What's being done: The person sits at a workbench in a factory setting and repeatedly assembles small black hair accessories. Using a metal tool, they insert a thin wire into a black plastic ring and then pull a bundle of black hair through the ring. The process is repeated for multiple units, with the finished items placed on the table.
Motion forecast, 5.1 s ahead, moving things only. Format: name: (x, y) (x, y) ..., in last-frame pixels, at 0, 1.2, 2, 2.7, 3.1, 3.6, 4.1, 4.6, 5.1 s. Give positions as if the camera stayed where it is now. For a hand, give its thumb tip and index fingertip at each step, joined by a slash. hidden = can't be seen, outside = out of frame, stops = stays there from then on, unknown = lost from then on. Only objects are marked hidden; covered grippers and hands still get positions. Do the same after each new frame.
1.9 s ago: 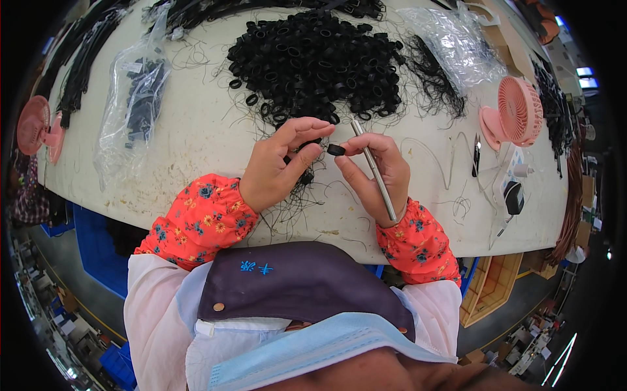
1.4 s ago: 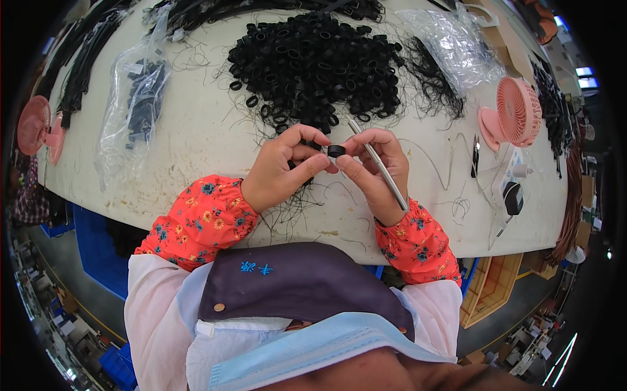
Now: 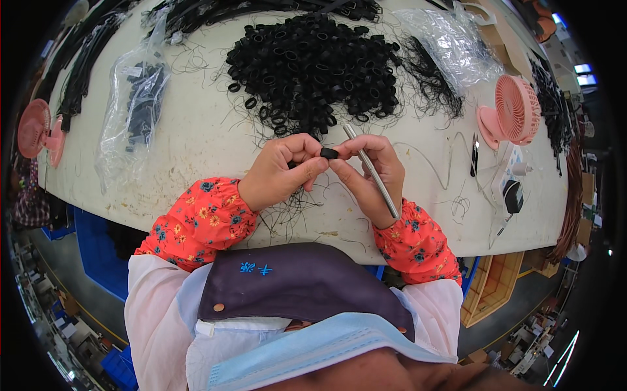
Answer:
silver metal pen-shaped tool: (371, 170) (392, 160) (365, 171) (398, 157) (388, 158) (402, 156) (402, 155) (355, 173) (365, 175)
small black ring: (329, 153) (324, 147) (335, 152) (320, 145) (322, 149) (287, 125) hidden hidden hidden
small black ring: (305, 180) (305, 180) (305, 180) (305, 180) (305, 180) (305, 180) (312, 175) (327, 169) (335, 162)
left hand: (325, 163)/(323, 165) (316, 152)/(315, 147) (319, 158)/(325, 144) (314, 147)/(314, 147) (316, 148)/(316, 150) (285, 124)/(285, 125) (304, 181)/(302, 171) (315, 171)/(315, 164) (318, 157)/(326, 142)
right hand: (336, 164)/(349, 143) (373, 152)/(354, 150) (337, 164)/(344, 149) (377, 150)/(360, 141) (369, 153)/(349, 149) (385, 146)/(366, 142) (388, 145)/(367, 141) (335, 170)/(333, 154) (341, 165)/(344, 151)

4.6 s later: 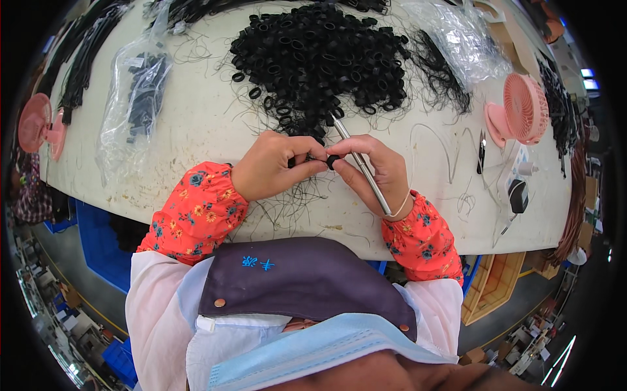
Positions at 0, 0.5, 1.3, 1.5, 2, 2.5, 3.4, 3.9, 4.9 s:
silver metal pen-shaped tool: (362, 166) (372, 169) (387, 163) (398, 157) (392, 157) (363, 169) (364, 167) (390, 156) (368, 169)
small black ring: (333, 161) (341, 155) (325, 155) (325, 157) (324, 156) (332, 157) (321, 157) (322, 159) (333, 156)
left hand: (320, 163)/(320, 157) (323, 150)/(332, 133) (320, 142)/(321, 141) (319, 142)/(318, 143) (318, 143)/(318, 142) (323, 149)/(327, 141) (318, 141)/(317, 141) (318, 144)/(317, 141) (326, 145)/(330, 145)
right hand: (340, 163)/(339, 147) (347, 157)/(351, 144) (365, 154)/(360, 140) (381, 152)/(359, 148) (373, 154)/(353, 150) (341, 163)/(346, 145) (346, 158)/(344, 144) (374, 151)/(352, 150) (343, 160)/(352, 144)

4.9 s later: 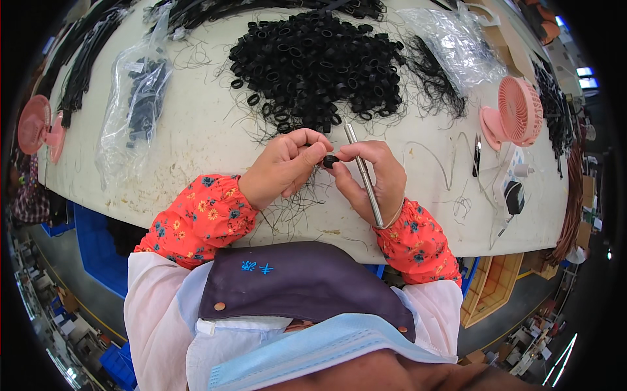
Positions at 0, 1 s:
silver metal pen-shaped tool: (364, 174) (397, 160)
small black ring: (330, 161) (325, 144)
right hand: (341, 165)/(349, 150) (381, 153)/(363, 148)

